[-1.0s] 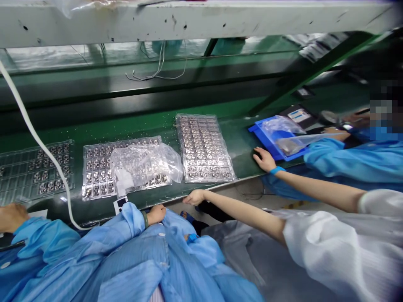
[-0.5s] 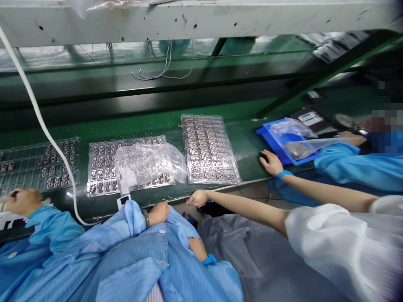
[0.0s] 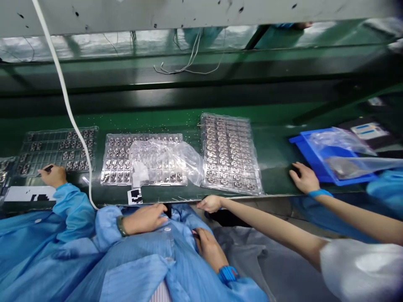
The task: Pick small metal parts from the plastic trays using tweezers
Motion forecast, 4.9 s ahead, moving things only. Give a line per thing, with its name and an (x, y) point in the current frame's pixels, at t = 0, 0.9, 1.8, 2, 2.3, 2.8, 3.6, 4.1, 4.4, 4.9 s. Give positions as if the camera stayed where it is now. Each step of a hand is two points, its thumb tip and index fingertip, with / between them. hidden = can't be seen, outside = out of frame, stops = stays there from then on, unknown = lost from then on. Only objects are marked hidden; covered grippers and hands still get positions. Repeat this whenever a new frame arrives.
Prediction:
black tweezers: hidden (171, 198) (174, 196) (173, 194) (171, 192) (169, 190) (174, 185) (257, 190) (270, 195) (265, 199)
white sheet of black stickers: (135, 196) (150, 204) (154, 205) (153, 206) (153, 209) (149, 211) (140, 196) stops
small metal part: hidden hidden hidden hidden hidden hidden hidden (107, 180) (103, 181) (169, 181)
left hand: (167, 218)/(164, 211) (150, 200)/(147, 188) (150, 200)/(152, 199) (150, 200)/(152, 201) (149, 202)/(151, 204) (146, 201)/(146, 208) (133, 191)/(130, 188) (110, 179)/(103, 178) (110, 179)/(103, 179) (170, 186)/(168, 173)

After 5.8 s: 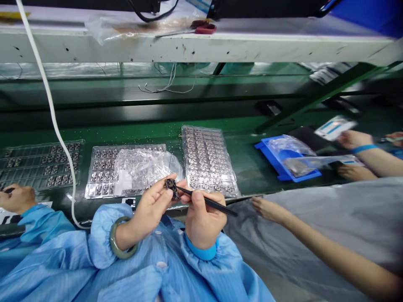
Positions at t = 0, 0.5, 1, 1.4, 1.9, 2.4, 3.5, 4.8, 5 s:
black tweezers: (207, 200) (196, 204) (190, 205) (189, 211) (189, 209) (211, 203) (165, 193) (156, 195) (153, 196)
small metal part: (171, 186) (167, 185) (163, 183) (163, 185) (160, 187) (162, 188) (95, 194) hidden hidden
left hand: (173, 190)/(176, 175) (166, 189)/(172, 176) (164, 187)/(171, 174) (162, 187)/(170, 173) (158, 185)/(169, 178) (160, 184)/(171, 183) (95, 189)/(96, 190) (99, 188)/(98, 183) (99, 188)/(98, 183)
right hand: (194, 193)/(200, 196) (180, 194)/(189, 197) (176, 192)/(184, 198) (172, 196)/(182, 200) (176, 198)/(187, 200) (209, 196)/(201, 192) (158, 191)/(156, 191) (148, 191)/(150, 194) (144, 193)/(146, 196)

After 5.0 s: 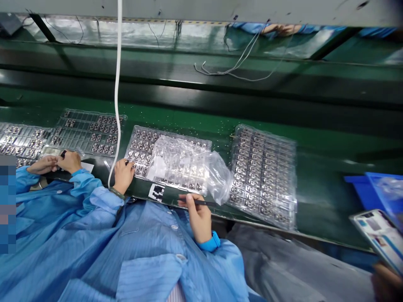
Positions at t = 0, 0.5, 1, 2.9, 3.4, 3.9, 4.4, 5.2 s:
black tweezers: (196, 201) (194, 203) (190, 203) hidden (175, 193) (175, 192) (175, 192) (173, 194)
small metal part: (128, 163) (132, 170) (140, 176) (159, 191) stops
left hand: (134, 169)/(133, 164) (135, 169)/(131, 166) (138, 171)/(142, 169) (159, 193)/(158, 192) stops
right hand: (188, 195)/(186, 197) (184, 198)/(183, 196) (179, 199)/(178, 194) unknown

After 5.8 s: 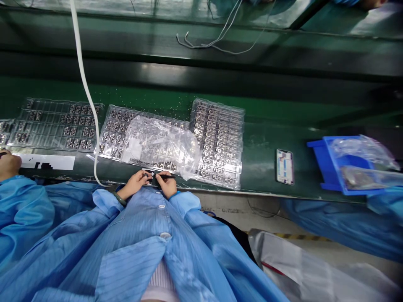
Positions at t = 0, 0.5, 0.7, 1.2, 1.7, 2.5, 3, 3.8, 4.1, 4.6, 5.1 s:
black tweezers: (164, 176) (164, 175) (164, 175) (164, 175) (166, 174) (152, 178) (151, 177) (179, 173) (182, 173) (187, 175) (188, 180)
small metal part: (149, 174) (148, 174) (149, 174) (149, 175) (149, 174) (147, 173) (147, 173) (158, 176) (159, 176) (155, 179) (154, 179)
left hand: (149, 177)/(149, 175) (149, 177)/(148, 175) (149, 176)/(148, 175) (149, 176)/(149, 175) (149, 176)/(148, 174) (148, 176)/(148, 174) (148, 178)/(148, 174) (160, 184)/(163, 173) (162, 183)/(163, 176) (164, 183)/(163, 179) (164, 182)/(162, 182)
right hand: (157, 176)/(158, 175) (157, 176)/(158, 175) (157, 175)/(158, 175) (157, 175)/(158, 175) (159, 173)/(159, 174) (155, 181)/(151, 178) (154, 180)/(150, 178) (163, 178)/(171, 178) (165, 179)/(174, 178) (168, 179)/(178, 180) (170, 182)/(176, 181)

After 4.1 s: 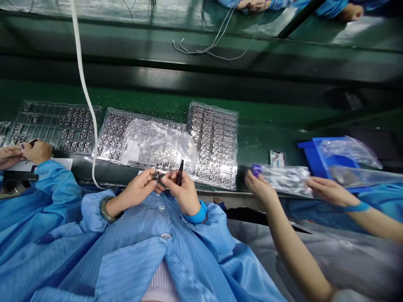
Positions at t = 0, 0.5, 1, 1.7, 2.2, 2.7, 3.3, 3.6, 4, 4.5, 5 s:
black tweezers: (180, 174) (184, 175) (186, 180) (175, 188) (181, 181) (178, 178) (176, 174) (175, 174) (173, 175) (190, 174) (182, 172)
left hand: (161, 183)/(161, 177) (163, 183)/(162, 180) (163, 182)/(160, 183) (161, 180)/(158, 184) (163, 184)/(167, 179) (166, 182)/(171, 175) (164, 181)/(170, 172) (165, 180)/(170, 172) (161, 180)/(166, 169) (171, 182)/(172, 169) (167, 182)/(170, 168)
right hand: (163, 179)/(173, 178) (166, 179)/(176, 180) (168, 182)/(174, 181) (165, 187)/(169, 187) (167, 182)/(173, 182) (165, 179)/(170, 178) (164, 175)/(169, 176) (164, 175)/(169, 177) (164, 174)/(166, 176) (174, 176)/(178, 172) (167, 175)/(172, 172)

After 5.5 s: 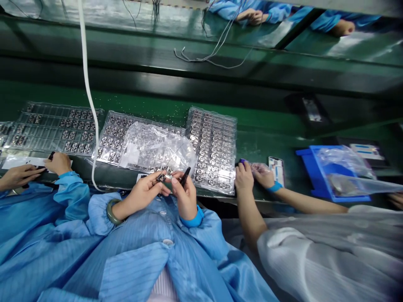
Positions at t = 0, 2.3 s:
black tweezers: (184, 177) (164, 170)
small metal part: (162, 177) (103, 149)
left hand: (166, 184)/(168, 172) (107, 149)/(104, 146)
right hand: (173, 179)/(173, 178) (155, 171)/(156, 171)

